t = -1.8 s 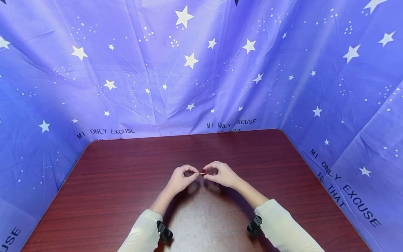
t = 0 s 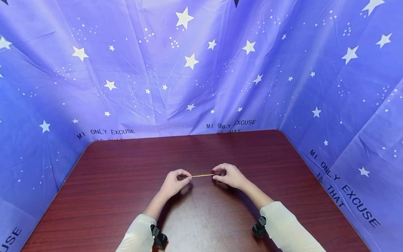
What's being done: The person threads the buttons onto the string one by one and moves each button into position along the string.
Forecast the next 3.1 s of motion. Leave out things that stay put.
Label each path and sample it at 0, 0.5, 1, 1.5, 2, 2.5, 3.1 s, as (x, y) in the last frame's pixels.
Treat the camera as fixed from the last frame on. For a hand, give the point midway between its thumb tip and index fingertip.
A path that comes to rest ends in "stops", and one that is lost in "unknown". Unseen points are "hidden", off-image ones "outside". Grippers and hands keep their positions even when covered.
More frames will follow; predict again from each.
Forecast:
yellow string with threaded buttons: (203, 176) (204, 176) (204, 177) (205, 177) (206, 178) (220, 179) (219, 179)
right hand: (216, 176) (218, 176) (220, 178) (221, 179) (224, 177) (241, 179) (243, 180)

